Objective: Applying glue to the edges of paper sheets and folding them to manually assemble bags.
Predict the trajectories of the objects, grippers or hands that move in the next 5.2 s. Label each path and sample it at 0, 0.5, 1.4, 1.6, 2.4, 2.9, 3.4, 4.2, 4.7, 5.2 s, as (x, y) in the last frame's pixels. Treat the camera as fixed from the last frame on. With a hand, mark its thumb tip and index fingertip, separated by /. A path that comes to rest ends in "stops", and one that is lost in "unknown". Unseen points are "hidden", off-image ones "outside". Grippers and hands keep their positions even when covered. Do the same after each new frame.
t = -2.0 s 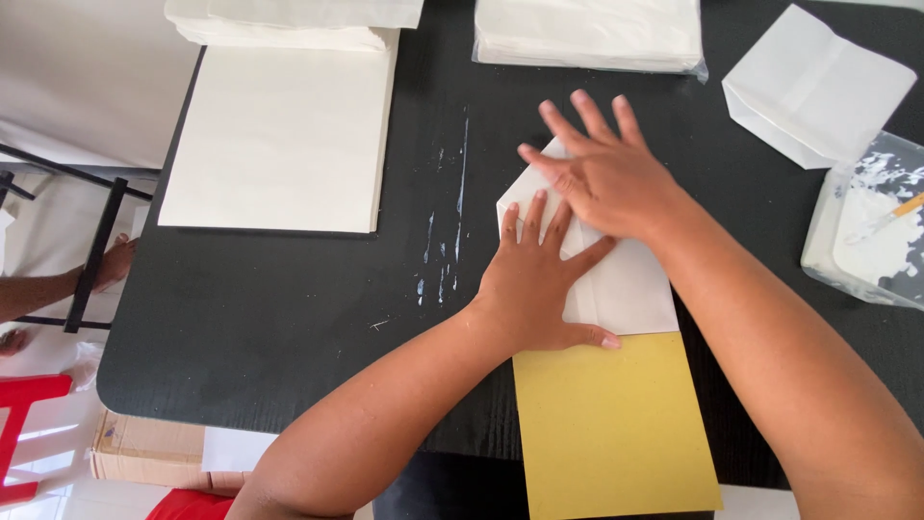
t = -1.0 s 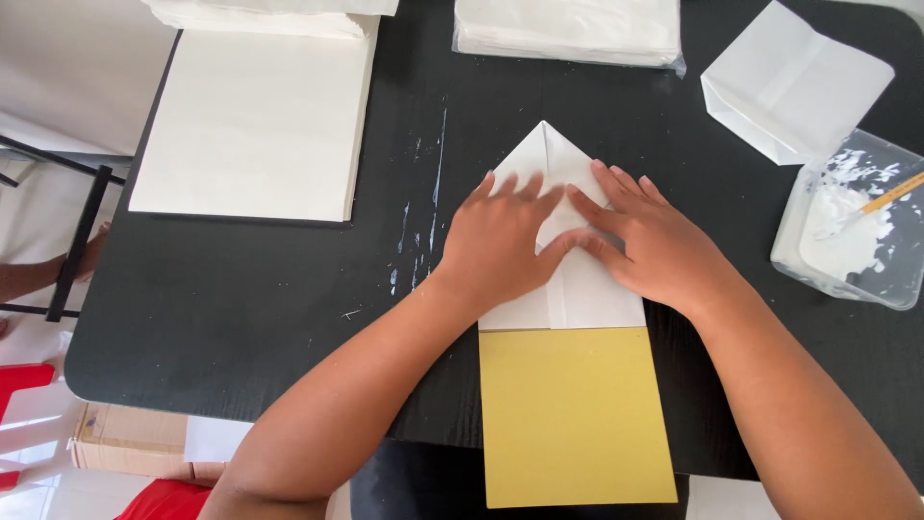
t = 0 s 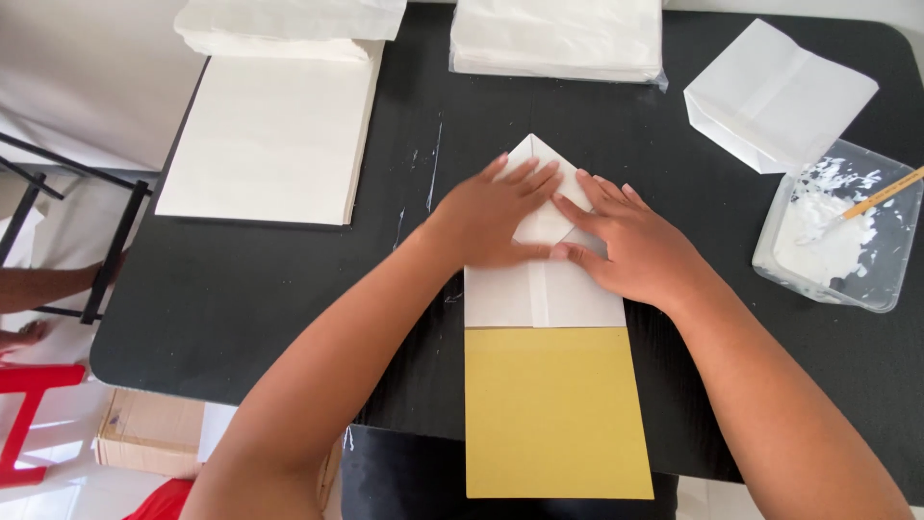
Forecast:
left hand: (561, 255)/(555, 177) (533, 269)/(542, 233) (517, 260)/(530, 234) (508, 256)/(529, 230) (522, 229)/(527, 204) (516, 229)/(523, 225) (511, 238)/(517, 229) (535, 260)/(533, 218) (543, 269)/(535, 205) (515, 260)/(498, 234)
right hand: (559, 247)/(553, 203) (580, 240)/(554, 204) (546, 265)/(543, 244) (544, 258)/(542, 252) (549, 206)/(550, 210) (548, 200)/(554, 204) (556, 234)/(544, 210) (577, 261)/(575, 242) (564, 258)/(563, 234) (560, 258)/(564, 235)

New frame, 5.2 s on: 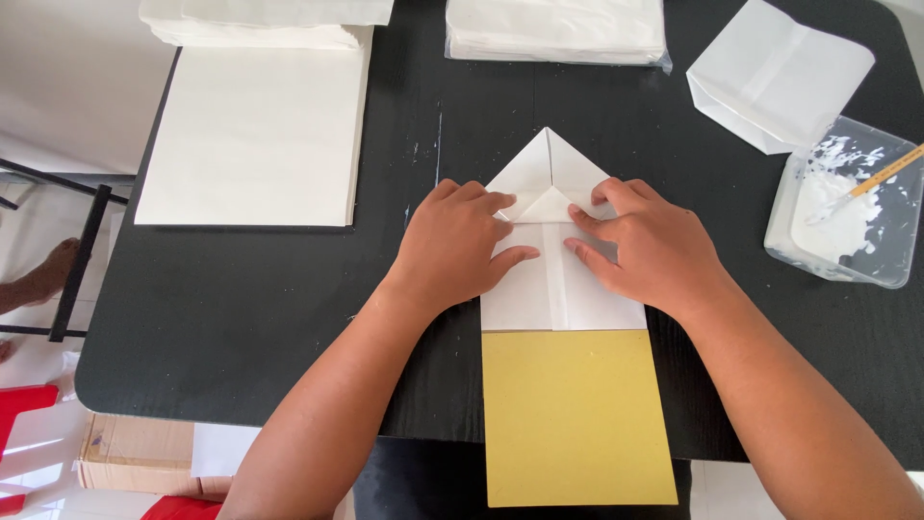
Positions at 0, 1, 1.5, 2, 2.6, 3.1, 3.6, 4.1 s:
left hand: (534, 253)/(512, 227) (553, 271)/(546, 213) (577, 263)/(563, 198) (553, 231)/(521, 192) (539, 162)/(525, 145) (547, 161)/(529, 149) (543, 156)/(546, 141) (566, 151)/(570, 135)
right hand: (579, 249)/(580, 226) (588, 241)/(583, 213) (587, 240)/(583, 226) (589, 233)/(581, 223) (580, 227)/(588, 220) (579, 245)/(591, 238) (578, 225)/(577, 203) (581, 221)/(565, 198)

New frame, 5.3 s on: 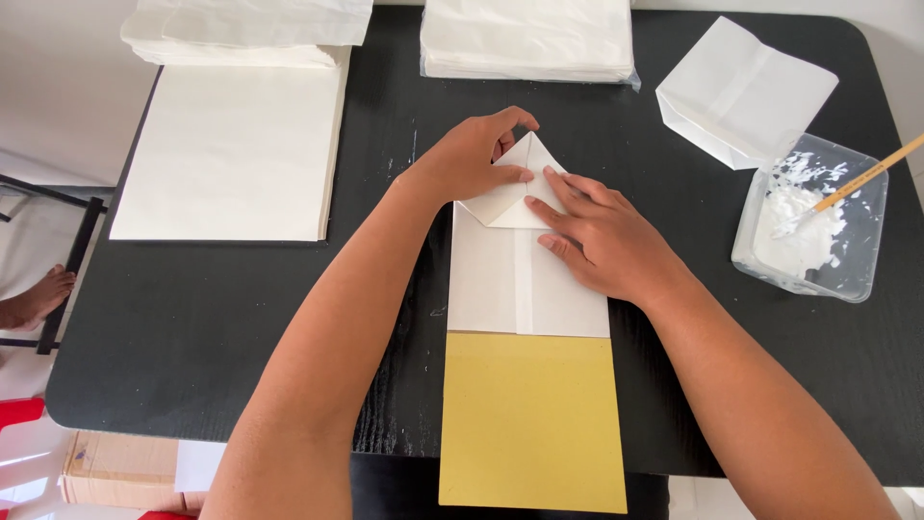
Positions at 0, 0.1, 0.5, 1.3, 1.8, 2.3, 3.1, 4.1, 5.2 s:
left hand: (528, 178)/(534, 128) (529, 174)/(531, 143) (530, 161)/(527, 152) (535, 147)/(538, 149) (531, 150)/(537, 154) (529, 144)/(535, 146) (540, 148)/(532, 143) (539, 137)/(526, 152) (534, 143)/(535, 141)
right hand: (538, 236)/(530, 209) (540, 234)/(527, 209) (539, 228)/(528, 207) (538, 227)/(529, 207) (543, 232)/(528, 209) (539, 236)/(527, 203) (533, 232)/(529, 208) (546, 218)/(522, 197) (537, 225)/(522, 200)

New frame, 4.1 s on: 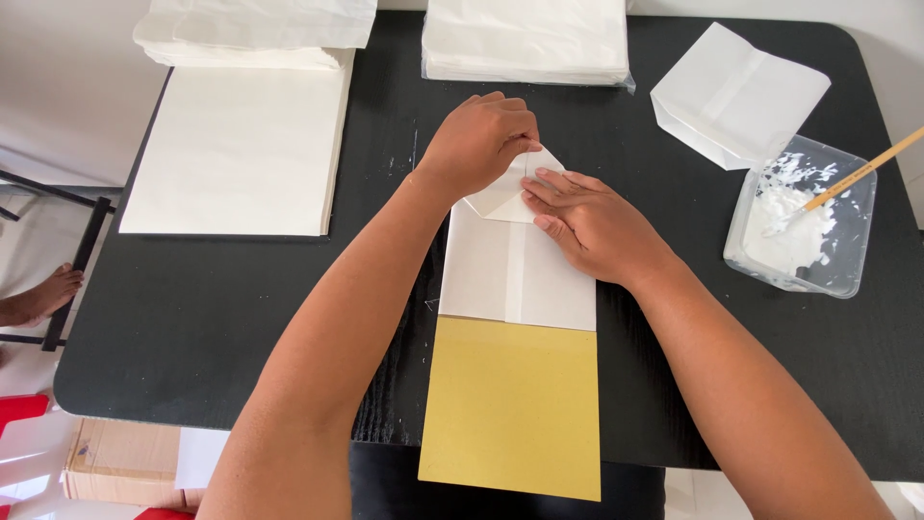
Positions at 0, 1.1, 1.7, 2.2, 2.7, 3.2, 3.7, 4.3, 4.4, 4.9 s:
left hand: (535, 137)/(522, 151) (530, 143)/(532, 141) (527, 163)/(528, 150) (531, 153)/(537, 150) (525, 176)/(534, 170) (517, 190)/(532, 175) (518, 215)/(522, 193) (504, 228)/(524, 212) stops
right hand: (540, 214)/(518, 195) (532, 222)/(519, 198) (532, 224)/(521, 201) (535, 222)/(519, 201) (533, 234)/(524, 200) (530, 240)/(529, 206) (524, 246)/(529, 208) (530, 235)/(527, 193) (530, 228)/(524, 195) (541, 219)/(536, 185)

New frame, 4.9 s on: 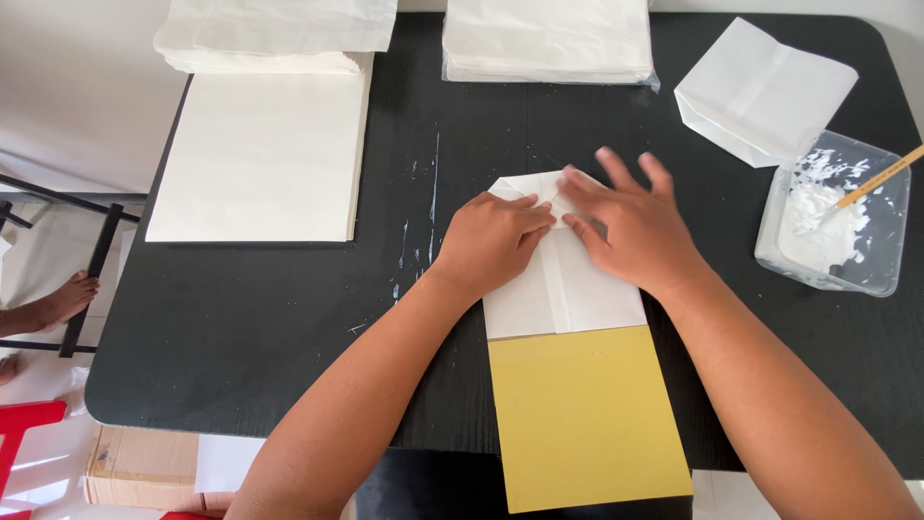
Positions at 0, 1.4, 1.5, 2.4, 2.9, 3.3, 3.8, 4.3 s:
left hand: (539, 229)/(551, 215) (547, 231)/(533, 179) (533, 220)/(503, 172) (547, 237)/(521, 179) (537, 230)/(501, 175) (543, 230)/(548, 198) (528, 226)/(514, 224) (540, 227)/(542, 207)
right hand: (570, 222)/(563, 187) (560, 231)/(549, 193) (562, 231)/(549, 195) (571, 235)/(551, 194) (574, 236)/(551, 194) (579, 233)/(556, 191) (574, 231)/(559, 194) (583, 220)/(582, 183)

